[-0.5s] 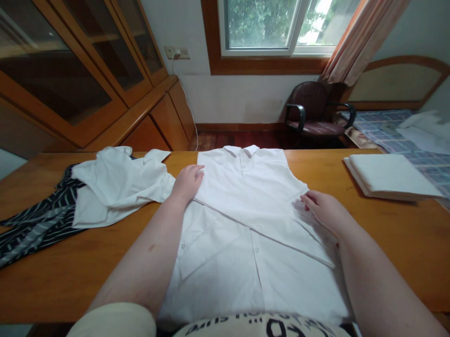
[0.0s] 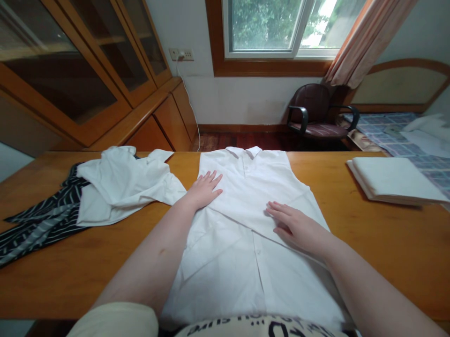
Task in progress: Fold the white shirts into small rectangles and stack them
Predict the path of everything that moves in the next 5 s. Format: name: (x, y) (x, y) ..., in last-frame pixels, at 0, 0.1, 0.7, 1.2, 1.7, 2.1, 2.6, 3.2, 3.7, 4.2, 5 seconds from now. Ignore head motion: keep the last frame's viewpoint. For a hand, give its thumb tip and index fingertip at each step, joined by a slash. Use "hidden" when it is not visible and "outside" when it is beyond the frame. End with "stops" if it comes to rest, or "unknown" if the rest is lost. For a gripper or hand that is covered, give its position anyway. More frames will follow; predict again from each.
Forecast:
white long-sleeved collared shirt: (251, 220) (251, 220) (251, 220) (251, 220) (251, 220) (251, 220) (251, 220) (250, 222) (250, 222) (252, 224) (253, 229)
right hand: (277, 228)/(265, 211) (274, 230)/(264, 210) (297, 256)/(286, 240) (303, 262)/(299, 262) (264, 226)/(262, 200) (272, 231)/(271, 204) (287, 179)/(288, 182) (290, 174)/(293, 182) (294, 173)/(294, 175) (297, 181)/(306, 183) (301, 174)/(305, 174)

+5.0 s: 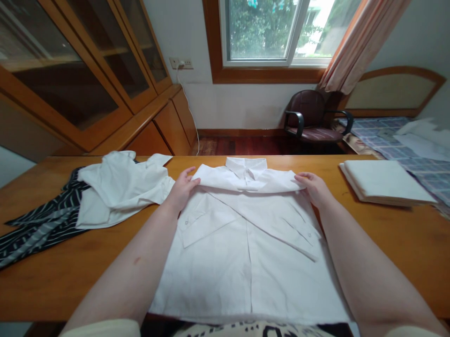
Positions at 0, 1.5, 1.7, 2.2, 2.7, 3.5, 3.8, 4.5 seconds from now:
white long-sleeved collared shirt: (248, 230) (248, 237) (247, 237) (248, 239) (248, 239) (248, 239) (248, 239) (249, 248)
left hand: (200, 179)/(195, 168) (196, 205)/(190, 212) (195, 199)/(193, 207) (229, 201)/(227, 187) (212, 194)/(206, 182) (204, 189)/(202, 181) (203, 187)/(204, 187) (192, 217)/(192, 222)
right hand: (295, 176)/(299, 177) (297, 201)/(297, 204) (297, 194)/(299, 200) (264, 201)/(266, 185) (279, 196)/(283, 183) (297, 185)/(298, 179) (295, 189)/(293, 187) (307, 223)/(305, 222)

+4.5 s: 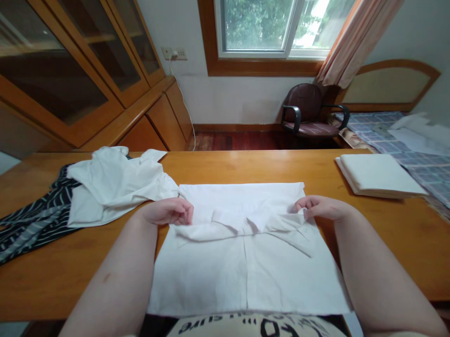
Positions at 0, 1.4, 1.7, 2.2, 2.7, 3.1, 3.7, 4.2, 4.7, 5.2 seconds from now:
white long-sleeved collared shirt: (245, 242) (245, 217) stops
left hand: (187, 213)/(187, 219) (214, 190)/(211, 176) (213, 191)/(211, 184) (215, 208)/(213, 197) (204, 209)/(211, 210) (220, 233)/(223, 215) (216, 214)/(231, 213) (209, 204)/(211, 204) (191, 196)/(190, 201) (194, 201)/(190, 190)
right hand: (302, 217)/(301, 216) (275, 185)/(274, 172) (279, 180)/(276, 174) (271, 196)/(275, 181) (277, 198)/(277, 198) (279, 221)/(278, 214) (277, 210)/(273, 211) (290, 189)/(291, 196) (298, 191)/(299, 196) (300, 194)/(301, 198)

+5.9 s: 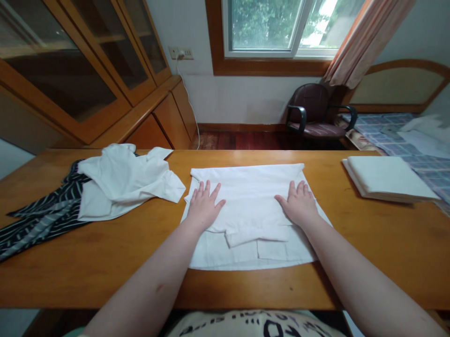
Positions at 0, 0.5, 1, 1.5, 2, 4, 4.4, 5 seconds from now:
white long-sleeved collared shirt: (252, 213) (252, 213) (252, 213) (252, 213) (252, 213) (252, 208) (252, 209) (253, 185)
left hand: (223, 201)/(218, 185) (233, 181)/(226, 167) (232, 182)/(225, 168) unknown
right hand: (277, 195)/(294, 183) (242, 183)/(247, 167) (274, 173)/(291, 164) (252, 181)/(261, 164) (284, 174)/(296, 166) (322, 208)/(326, 214) (321, 204)/(310, 212) (305, 183)/(309, 190)

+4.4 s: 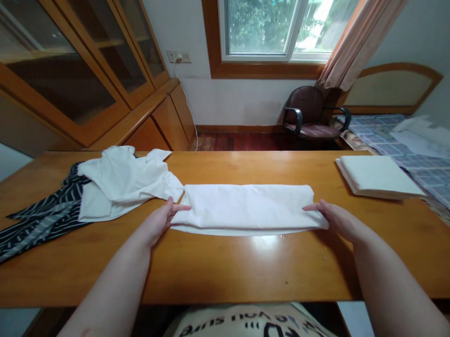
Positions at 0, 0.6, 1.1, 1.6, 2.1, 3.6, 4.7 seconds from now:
white long-sleeved collared shirt: (249, 208) (250, 185) stops
left hand: (180, 200)/(190, 208) (200, 181)/(198, 186) (195, 183)/(194, 187) (197, 171)/(196, 175) (199, 170)/(197, 176) (194, 170)/(193, 171) (237, 185)/(237, 172)
right hand: (314, 201)/(304, 210) (300, 182)/(305, 189) (301, 185)/(306, 187) (303, 169)/(303, 175) (304, 166)/(301, 174) (302, 166)/(303, 173) (258, 186)/(259, 171)

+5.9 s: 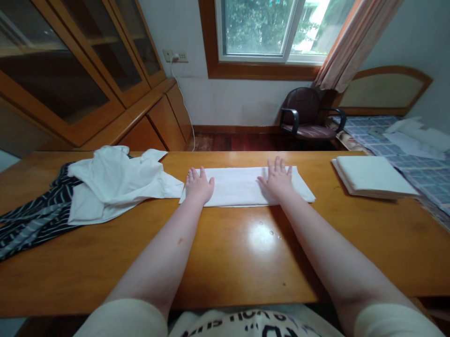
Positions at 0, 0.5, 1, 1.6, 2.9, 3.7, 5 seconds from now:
white long-sleeved collared shirt: (245, 186) (245, 186) (245, 186) (245, 186) (246, 187) (267, 182) (246, 189)
right hand: (257, 177)/(270, 161) (247, 187)/(254, 172) unknown

